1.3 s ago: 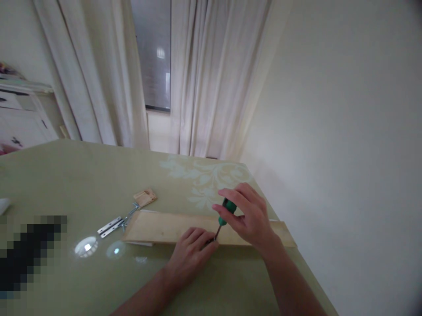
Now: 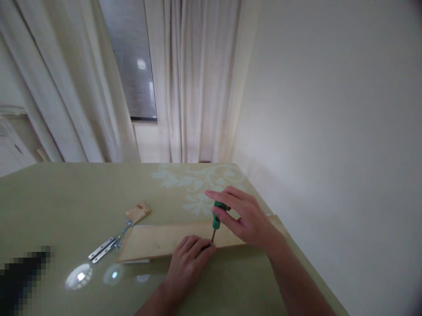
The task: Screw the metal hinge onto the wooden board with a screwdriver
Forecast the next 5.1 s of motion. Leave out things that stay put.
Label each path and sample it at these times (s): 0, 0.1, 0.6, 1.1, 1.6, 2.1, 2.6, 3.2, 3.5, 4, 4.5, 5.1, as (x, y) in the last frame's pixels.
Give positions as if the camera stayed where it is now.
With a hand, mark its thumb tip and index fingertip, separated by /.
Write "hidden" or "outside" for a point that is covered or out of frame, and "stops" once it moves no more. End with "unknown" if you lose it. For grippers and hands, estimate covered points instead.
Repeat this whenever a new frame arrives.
left hand: (211, 254)/(217, 250) (211, 253)/(216, 250) (211, 251)/(212, 253) (211, 248)/(201, 224) stops
right hand: (216, 209)/(206, 196) (209, 213)/(210, 198) (211, 213)/(212, 199) (210, 218)/(210, 209) (210, 214)/(212, 206) (216, 214)/(214, 199) (221, 212)/(210, 188) (224, 213)/(201, 191) (209, 225)/(208, 210) (211, 221)/(207, 206) (213, 228)/(201, 206) (214, 217)/(206, 194)

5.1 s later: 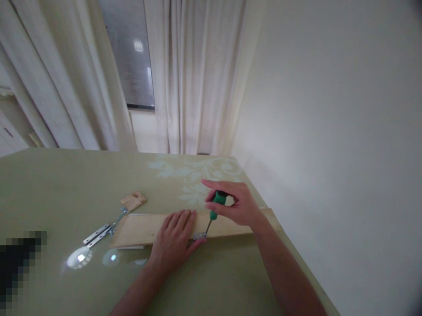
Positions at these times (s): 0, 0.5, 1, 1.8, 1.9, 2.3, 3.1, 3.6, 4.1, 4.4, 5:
green-handled screwdriver: (214, 212) (211, 212) (214, 217) (212, 213) (213, 210) (206, 215) (211, 213) (214, 216) (212, 214) (209, 218) (212, 215)
left hand: (203, 236)/(197, 214) (203, 236)/(197, 214) (204, 237)/(196, 214) (204, 240)/(208, 239) (204, 241)/(207, 239) (208, 245)/(211, 238) (205, 245)/(213, 235) (203, 245)/(211, 237) (203, 243)/(211, 237) (208, 243)/(211, 237) (207, 241)/(212, 236)
right hand: (208, 208)/(202, 185) (208, 207)/(200, 176) (209, 213)/(193, 188) (207, 204)/(197, 187) (211, 200)/(199, 181) (202, 212)/(195, 195) (215, 204)/(197, 188) (217, 207)/(199, 189) (208, 211)/(199, 190) (198, 213)/(203, 203) (204, 205)/(206, 191)

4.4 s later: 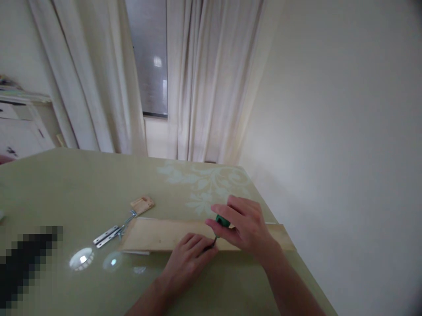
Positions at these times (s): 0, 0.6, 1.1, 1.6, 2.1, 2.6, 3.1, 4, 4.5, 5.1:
right hand: (209, 222)/(213, 212) (215, 214)/(216, 200) (215, 214)/(212, 194) (224, 217)/(214, 194) (229, 214)/(215, 197) (222, 214)/(210, 198) (218, 213)/(210, 197) (227, 215)/(217, 194) (227, 226)/(214, 195) (230, 229)/(211, 198)

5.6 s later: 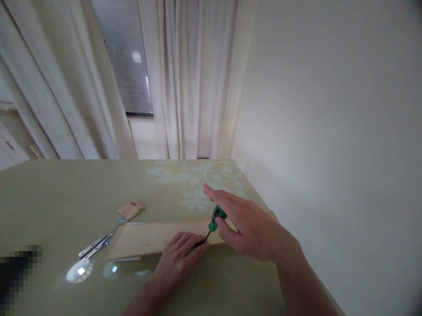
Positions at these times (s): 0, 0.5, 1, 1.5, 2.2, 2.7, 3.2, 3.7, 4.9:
left hand: (202, 252)/(209, 245) (202, 253)/(209, 245) (202, 253)/(209, 245) (202, 252)/(209, 246) (203, 251)/(209, 245) (203, 251)/(209, 245) (204, 254)/(209, 246) (203, 251)/(209, 245) (203, 244)/(195, 220)
right hand: (215, 221)/(202, 188) (205, 209)/(202, 193) (199, 205)/(198, 193) (198, 215)/(199, 202) (193, 217)/(209, 212) (197, 214)/(202, 204) (198, 221)/(189, 204) (211, 222)/(187, 204) (196, 200)/(192, 204)

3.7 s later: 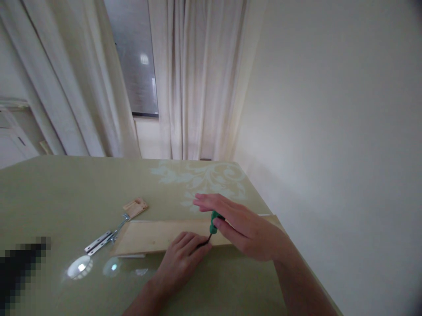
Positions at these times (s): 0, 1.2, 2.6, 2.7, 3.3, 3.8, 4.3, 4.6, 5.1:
green-handled screwdriver: (214, 226) (215, 221) (221, 228) (220, 231) (204, 224) (202, 225) (194, 226) (200, 228) (213, 226)
left hand: (206, 253)/(212, 247) (206, 245)/(199, 221) (207, 243)/(192, 219) stops
right hand: (217, 222)/(195, 204) (202, 201)/(198, 204) (228, 192)/(226, 190) (223, 194)/(221, 193) (203, 187)/(200, 191) (199, 191)/(196, 195) (181, 196)/(183, 202) (195, 188)/(193, 193) (213, 188)/(219, 205)

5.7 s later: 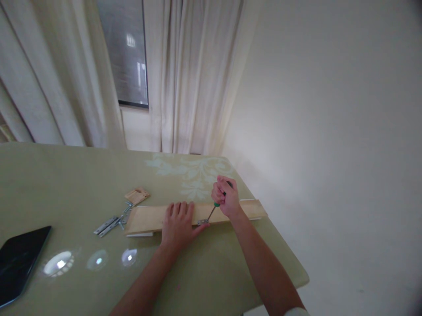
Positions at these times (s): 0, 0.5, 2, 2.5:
green-handled screwdriver: (218, 203) (216, 203) (214, 196) (218, 194)
right hand: (219, 176)/(223, 191) (214, 174)/(218, 189) (203, 183)/(212, 193) (206, 179)/(215, 190)

